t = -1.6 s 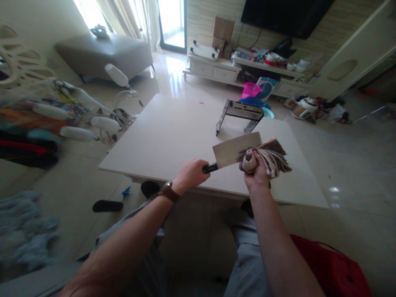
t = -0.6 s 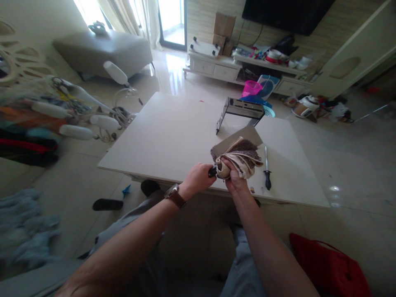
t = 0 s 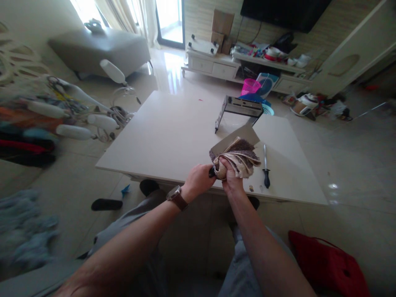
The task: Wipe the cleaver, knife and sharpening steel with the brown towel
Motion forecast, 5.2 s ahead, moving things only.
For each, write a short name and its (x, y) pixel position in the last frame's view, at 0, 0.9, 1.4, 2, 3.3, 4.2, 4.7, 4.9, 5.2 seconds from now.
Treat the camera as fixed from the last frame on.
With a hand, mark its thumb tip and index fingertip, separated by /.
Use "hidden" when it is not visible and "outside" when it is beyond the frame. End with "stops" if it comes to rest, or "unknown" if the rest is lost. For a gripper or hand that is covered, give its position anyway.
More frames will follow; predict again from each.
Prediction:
steel cleaver with black handle: (226, 144) (227, 151) (209, 127) (198, 125) (209, 127) (238, 124) (211, 133) (209, 133) (204, 133)
brown patterned towel: (237, 160) (283, 157) (252, 153) (229, 157) (212, 178) (207, 154) (187, 138) (184, 139) (177, 139)
left hand: (214, 174)/(214, 175) (199, 171)/(196, 173) (209, 158)/(199, 163) (206, 143)/(205, 152) (215, 163)/(216, 163) (201, 149)/(199, 145) (177, 130)/(184, 129) (176, 128)/(187, 128) (180, 129)/(190, 130)
right hand: (221, 157)/(227, 155) (265, 149)/(270, 149) (265, 152)/(258, 150) (255, 155)/(242, 151) (210, 157)/(211, 158) (243, 149)/(240, 153) (221, 157)/(222, 161) (219, 157)/(220, 162) (217, 159)/(217, 163)

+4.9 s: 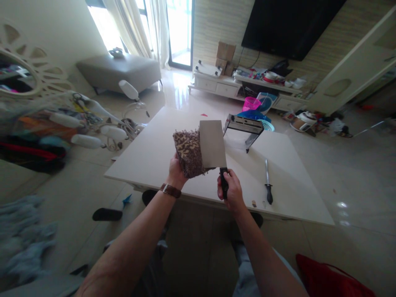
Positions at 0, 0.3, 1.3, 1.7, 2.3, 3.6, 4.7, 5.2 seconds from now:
steel cleaver with black handle: (213, 149) (209, 149) (212, 146) (199, 161) (203, 161) (213, 149) stops
brown patterned towel: (191, 153) (185, 154) (201, 156) (186, 149) (165, 140) (199, 156) stops
left hand: (185, 144)/(194, 144) (188, 145)/(197, 146) (206, 154)/(203, 150) unknown
right hand: (223, 172)/(223, 176) (221, 173)/(221, 177) (216, 173)/(217, 178) (212, 178)/(212, 183) (220, 178)/(220, 183) (220, 172)/(221, 178) (226, 170)/(226, 175) (222, 171)/(223, 177)

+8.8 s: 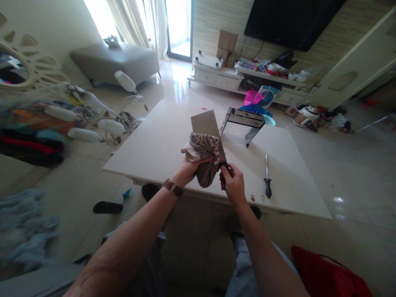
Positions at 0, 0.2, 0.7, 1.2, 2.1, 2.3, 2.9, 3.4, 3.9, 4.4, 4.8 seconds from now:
steel cleaver with black handle: (213, 132) (213, 143) (218, 139) (215, 137) (204, 157) (203, 157) (216, 141) (215, 139) (215, 140) (215, 139) (213, 149)
brown patterned towel: (204, 155) (196, 150) (202, 156) (202, 154) (174, 140) (175, 140) (202, 156) (209, 161) (206, 159) (207, 159) (198, 153)
left hand: (213, 158)/(205, 149) (206, 153)/(199, 145) (212, 161)/(206, 151) (210, 159)/(205, 149) (182, 138)/(180, 135) (182, 138)/(180, 135) (212, 158)/(207, 151) (218, 165)/(211, 153) (213, 165)/(208, 152) (216, 163)/(210, 152) (207, 156)/(201, 147)
right hand: (221, 165)/(221, 170) (219, 167)/(218, 172) (224, 166)/(224, 172) (222, 166)/(222, 171) (220, 173)/(221, 178) (220, 174)/(221, 179) (222, 167)/(222, 173) (225, 167)/(225, 173) (225, 166)/(225, 172) (224, 166)/(225, 173) (222, 169)/(223, 175)

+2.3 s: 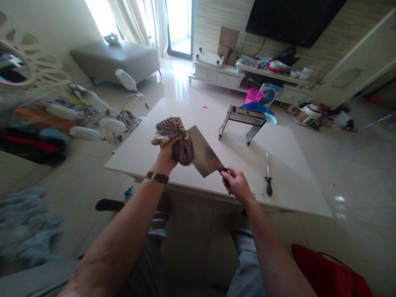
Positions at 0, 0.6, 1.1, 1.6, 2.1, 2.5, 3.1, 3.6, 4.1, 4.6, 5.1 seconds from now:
steel cleaver with black handle: (204, 155) (216, 139) (216, 137) (216, 137) (215, 136) (214, 147) (205, 156) (216, 140) (213, 135) (208, 150) (208, 153)
brown patterned towel: (175, 138) (203, 154) (209, 159) (206, 157) (207, 157) (198, 150) (164, 135) (192, 148) (205, 156) (188, 145) (169, 137)
left hand: (183, 136)/(180, 133) (212, 156)/(207, 149) (219, 163)/(211, 151) (214, 163)/(208, 150) (217, 161)/(210, 150) (207, 154)/(201, 145) (170, 131)/(174, 127) (194, 144)/(199, 141) (215, 161)/(209, 151) (198, 147)/(194, 142) (175, 131)/(177, 128)
right hand: (220, 171)/(221, 177) (222, 165)/(223, 170) (225, 164)/(226, 171) (225, 163)/(226, 169) (224, 164)/(225, 171) (222, 166)/(223, 173) (224, 174)/(225, 180) (227, 166)/(227, 172) (223, 167)/(223, 172) (221, 171)/(222, 176) (228, 171)/(228, 177)

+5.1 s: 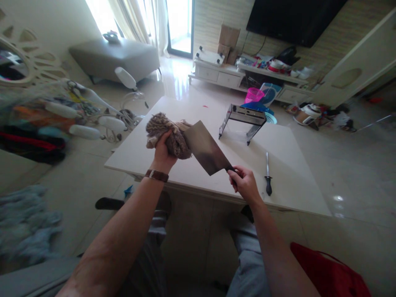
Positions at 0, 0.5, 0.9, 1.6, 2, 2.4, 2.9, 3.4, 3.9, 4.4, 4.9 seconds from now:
steel cleaver with black handle: (208, 152) (218, 140) (214, 133) (215, 133) (218, 134) (215, 134) (214, 133) (210, 148) (203, 155) (207, 150) (215, 135)
brown patterned towel: (169, 135) (195, 147) (208, 158) (205, 156) (208, 157) (207, 157) (205, 157) (192, 147) (170, 137) (179, 139) (207, 159)
left hand: (175, 129)/(177, 127) (204, 148)/(205, 144) (218, 160)/(215, 155) (214, 161)/(206, 148) (217, 161)/(212, 150) (217, 162)/(211, 150) (215, 160)/(210, 150) (202, 149)/(197, 142) (178, 134)/(175, 131) (186, 138)/(186, 135) (217, 162)/(215, 156)
right hand: (227, 170)/(228, 175) (230, 162)/(228, 168) (226, 162)/(225, 168) (226, 162)/(227, 168) (227, 162)/(226, 168) (226, 161)/(226, 169) (225, 163)/(225, 169) (223, 167)/(223, 173) (221, 172)/(222, 178) (224, 169)/(224, 175) (225, 164)/(225, 171)

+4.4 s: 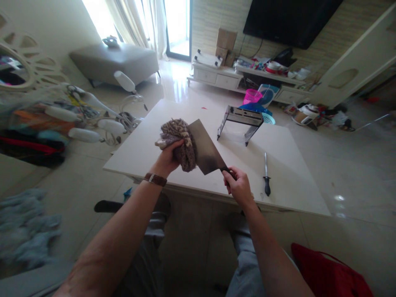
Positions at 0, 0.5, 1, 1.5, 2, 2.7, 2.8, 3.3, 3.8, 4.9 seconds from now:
steel cleaver with black handle: (205, 152) (212, 137) (213, 139) (212, 139) (216, 145) (212, 146) (210, 151) (206, 162) stops
brown patterned towel: (178, 142) (206, 160) (204, 159) (207, 161) (202, 161) (199, 154) (195, 152) (182, 146) (178, 144) (178, 143)
left hand: (185, 140)/(185, 138) (215, 163)/(213, 158) (213, 165)/(209, 153) (217, 163)/(214, 156) (209, 169)/(207, 155) (209, 156)/(206, 151) (205, 153)/(202, 148) (192, 147)/(188, 143) (188, 144)/(185, 140) (187, 142)/(184, 138)

